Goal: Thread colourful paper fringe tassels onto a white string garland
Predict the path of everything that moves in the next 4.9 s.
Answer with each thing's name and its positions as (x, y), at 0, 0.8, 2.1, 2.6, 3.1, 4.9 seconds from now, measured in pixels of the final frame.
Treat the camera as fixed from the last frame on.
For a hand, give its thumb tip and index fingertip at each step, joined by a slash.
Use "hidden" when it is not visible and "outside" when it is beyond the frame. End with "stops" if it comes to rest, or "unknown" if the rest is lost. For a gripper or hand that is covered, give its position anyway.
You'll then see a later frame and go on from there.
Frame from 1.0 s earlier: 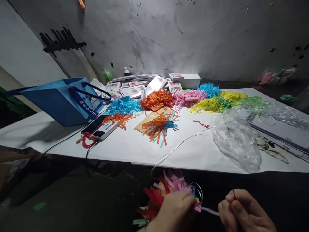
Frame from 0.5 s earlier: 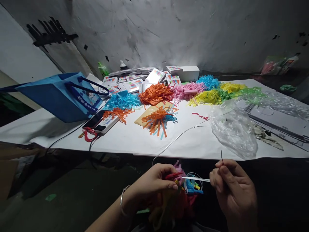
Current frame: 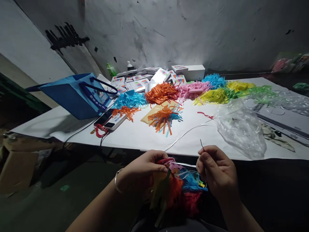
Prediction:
colourful tassel garland on white string: (174, 188) (162, 180) (156, 189) (137, 183) (129, 181) (99, 199)
thin metal threading needle: (202, 145) (177, 134) (123, 141) hidden hidden hidden
left hand: (172, 172)/(167, 167) (154, 157)/(151, 158) (131, 152)/(132, 160) (62, 150)/(50, 171) (54, 148)/(45, 162) (46, 149)/(60, 150)
right hand: (203, 154)/(200, 155) (179, 143)/(179, 145) (185, 161)/(181, 158) (206, 175)/(199, 168) (195, 184)/(185, 172) unknown

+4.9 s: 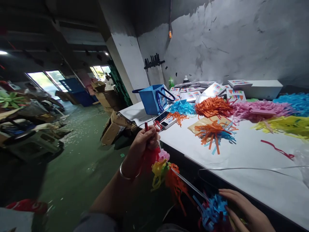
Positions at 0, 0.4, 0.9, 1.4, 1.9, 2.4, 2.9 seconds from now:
colourful tassel garland on white string: (174, 177) (173, 173) (196, 163) (208, 163) (222, 150) (223, 153) (240, 172)
thin metal threading needle: hidden hidden (189, 76) (206, 72) (239, 72) (245, 65) hidden
left hand: (157, 130)/(158, 132) (172, 111)/(171, 116) (186, 92)/(192, 96) (208, 88)/(205, 91) (233, 85)/(234, 88) (239, 82)/(239, 87) (261, 114)/(251, 122)

